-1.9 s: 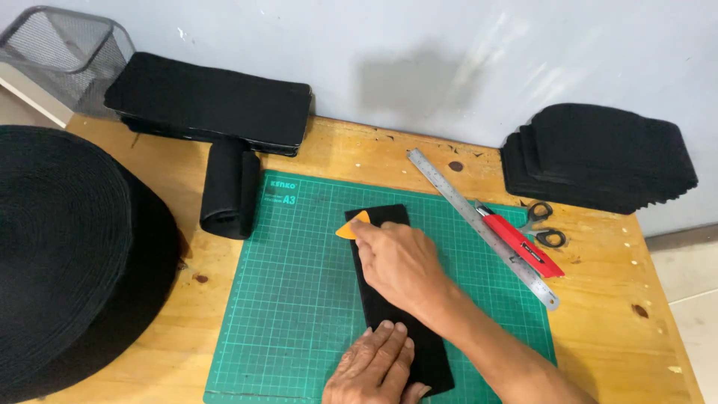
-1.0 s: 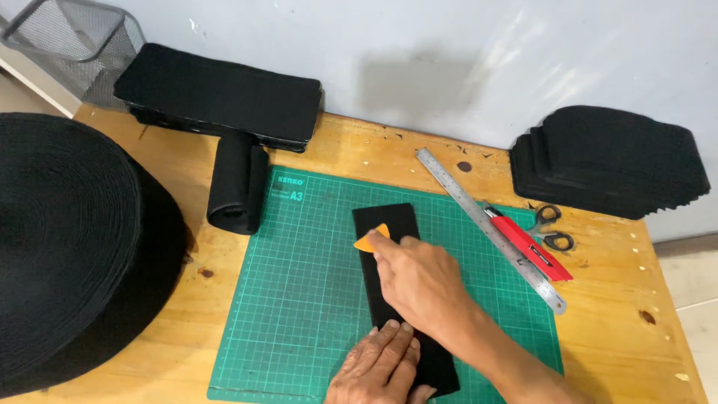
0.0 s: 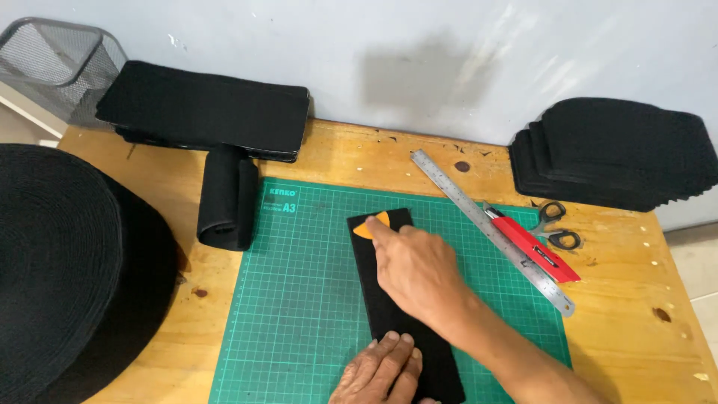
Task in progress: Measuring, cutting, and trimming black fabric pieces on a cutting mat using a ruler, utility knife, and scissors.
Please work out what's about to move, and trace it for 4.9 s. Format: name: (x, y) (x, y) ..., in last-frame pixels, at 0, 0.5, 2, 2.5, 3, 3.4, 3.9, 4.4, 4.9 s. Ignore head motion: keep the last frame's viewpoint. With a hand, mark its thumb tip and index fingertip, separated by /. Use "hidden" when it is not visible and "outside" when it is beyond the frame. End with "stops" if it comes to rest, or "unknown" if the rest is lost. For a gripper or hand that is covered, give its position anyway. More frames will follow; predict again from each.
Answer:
black fabric strip: (393, 315) (395, 309) (405, 307) (426, 327) (418, 216) (407, 193) (418, 232) (424, 227) (410, 219)
orange plastic scraper: (374, 226) (418, 285) (420, 194) (489, 223) (614, 259) stops
left hand: (439, 396)/(419, 350) (431, 386)/(419, 348) (431, 381)/(420, 350) outside/(432, 383) (380, 177)/(370, 157) (437, 233)/(392, 176) (408, 233)/(364, 171) (404, 215)/(402, 190) (384, 209)/(396, 207)
right hand: (380, 243)/(370, 221) (422, 315)/(407, 283) (419, 204)/(416, 186) (458, 238)/(431, 219) (454, 262)/(451, 265) (448, 269)/(438, 242) (443, 269)/(438, 261) (454, 262)/(451, 278) (495, 226)/(486, 219)

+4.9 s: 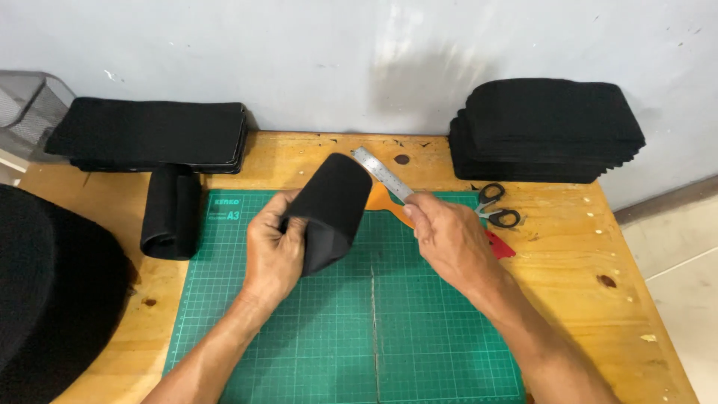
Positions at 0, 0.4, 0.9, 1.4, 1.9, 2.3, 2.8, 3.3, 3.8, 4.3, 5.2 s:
black fabric strip: (331, 210) (305, 202) (301, 200) (296, 189) (338, 210) (355, 201) (382, 183) (371, 182) (391, 202) (365, 190) (309, 128)
black-handled scissors: (487, 209) (483, 204) (492, 210) (499, 157) (400, 187) (418, 181) (441, 155) (434, 164) (432, 165) (414, 169) (396, 207)
left hand: (305, 203)/(316, 200) (292, 197)/(297, 200) (290, 199)/(263, 196) (331, 217)/(295, 175) (371, 238)/(351, 207) (387, 226)/(375, 202) (413, 217)/(408, 194) (370, 199)/(373, 188) (414, 222)/(400, 228) (392, 207)/(369, 224) (348, 162)/(311, 170)
right hand: (412, 208)/(405, 203) (501, 208)/(489, 202) (507, 226)/(503, 199) (489, 192)/(513, 173) (390, 223)/(405, 192) (397, 212)/(427, 189) (417, 184)/(442, 158) (422, 191)/(446, 163) (416, 190)/(445, 159) (401, 199)/(430, 167) (389, 238)/(390, 241)

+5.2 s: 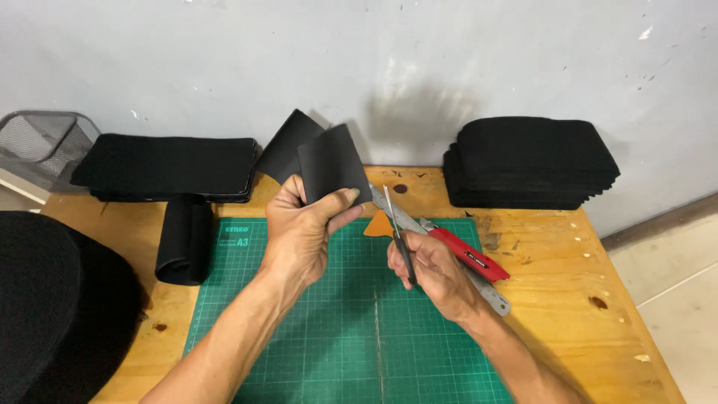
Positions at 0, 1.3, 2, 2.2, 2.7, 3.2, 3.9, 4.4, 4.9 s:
black fabric strip: (320, 163) (323, 168) (328, 172) (327, 172) (331, 174) (327, 171) (361, 199) (361, 204) (350, 198)
black-handled scissors: (397, 233) (384, 245) (385, 242) (387, 242) (390, 238) (390, 239) (433, 214) (422, 219) (422, 218)
left hand: (354, 193)/(321, 201) (365, 205)/(328, 203) (368, 209)/(343, 201) (368, 210)/(348, 197) (370, 212)/(352, 197) (368, 209)/(347, 196) (395, 239)/(374, 223) (396, 231)/(372, 227) (379, 222)/(342, 229)
right hand: (392, 262)/(393, 266) (382, 266)/(389, 282) (384, 265)/(387, 281) (387, 264)/(389, 280) (390, 261)/(390, 278) (387, 265)/(387, 277) (406, 232)/(415, 227) (401, 240)/(417, 230) (399, 242)/(416, 229)

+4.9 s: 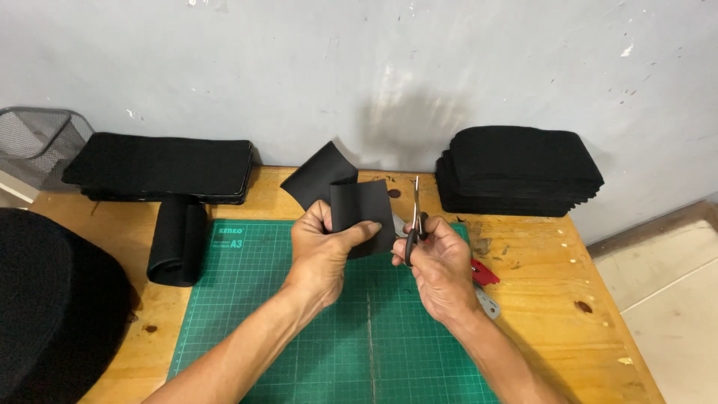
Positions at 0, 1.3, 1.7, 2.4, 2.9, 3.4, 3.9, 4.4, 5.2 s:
black fabric strip: (346, 200) (316, 185) (321, 186) (316, 184) (320, 186) (324, 188) (327, 190) (331, 192) (341, 201)
black-handled scissors: (416, 221) (378, 245) (382, 246) (380, 245) (381, 245) (383, 245) (383, 243) (387, 241) (391, 238)
left hand: (374, 224)/(338, 231) (347, 202)/(298, 217) (356, 207)/(303, 219) (351, 203)/(300, 218) (354, 206)/(304, 219) (357, 208)/(305, 221) (361, 211)/(307, 223) (364, 215)/(310, 227) (370, 223)/(319, 232)
right hand: (393, 244)/(410, 232) (380, 266)/(385, 281) (381, 261)/(383, 278) (379, 265)/(383, 281) (381, 267)/(385, 281) (381, 265)/(383, 281) (391, 263)/(382, 279) (385, 260)/(385, 276) (385, 259)/(389, 274)

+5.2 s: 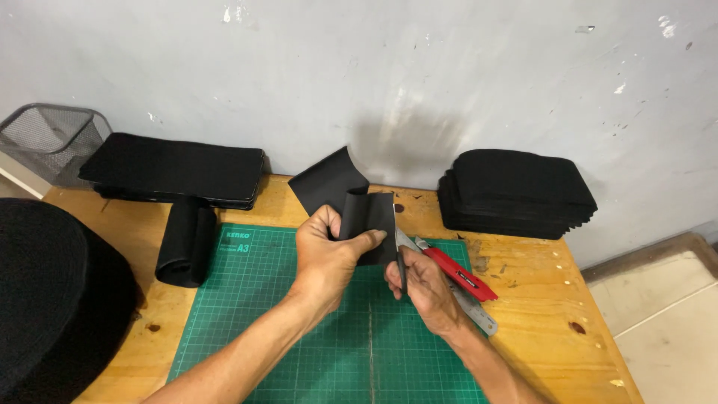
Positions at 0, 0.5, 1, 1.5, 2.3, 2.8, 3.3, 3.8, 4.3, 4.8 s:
black fabric strip: (353, 210) (353, 209) (360, 218) (380, 248) (337, 261) stops
black-handled scissors: (398, 249) (404, 246) (410, 240) (418, 237) (405, 238) (388, 261) (386, 258) (390, 256) (394, 270) (394, 270)
left hand: (380, 233)/(332, 238) (379, 232)/(331, 238) (379, 230)/(339, 251) (364, 233)/(319, 168) (360, 217)/(346, 231) (362, 212)/(350, 228) (364, 214)/(360, 228) (362, 211)/(355, 224) (365, 213)/(361, 225) (362, 212)/(354, 225)
right hand: (392, 269)/(395, 284) (396, 262)/(389, 278) (393, 262)/(410, 252) (400, 261)/(415, 247) (402, 258)/(399, 270) (382, 281)/(385, 291) (381, 277)/(392, 291) (385, 275)/(377, 280) (382, 279)/(386, 289) (388, 276)/(392, 294)

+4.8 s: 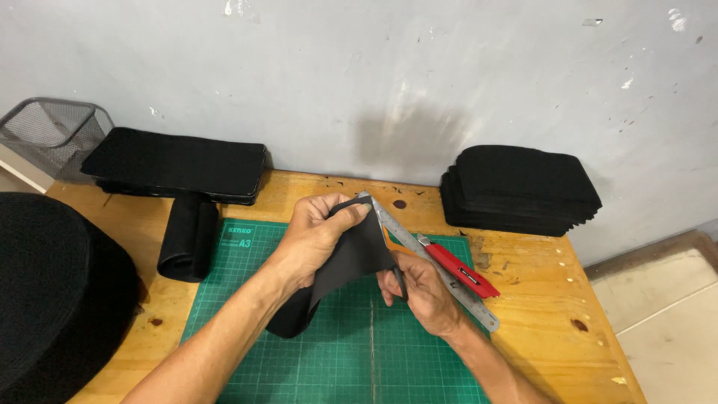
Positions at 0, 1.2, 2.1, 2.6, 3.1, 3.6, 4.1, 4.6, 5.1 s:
black fabric strip: (343, 261) (350, 273) (345, 263) (335, 265) (326, 263) (330, 266) (331, 268) stops
black-handled scissors: (397, 267) (403, 276) (405, 241) (399, 241) (383, 256) (385, 261) (386, 261) stops
left hand: (365, 208)/(357, 222) (377, 219)/(375, 232) (368, 210)/(353, 226) (370, 224)/(359, 236) (362, 220)/(369, 223) (366, 223)/(353, 235) (367, 225)/(352, 236) (370, 232)/(348, 240) (368, 231)/(357, 240)
right hand: (391, 273)/(394, 292) (400, 270)/(397, 290) (400, 262)/(390, 275) (389, 263)/(391, 272) (384, 279)/(392, 292) (380, 274)/(381, 290) (383, 275)/(387, 293) (382, 277)/(388, 295) (386, 281)/(381, 292)

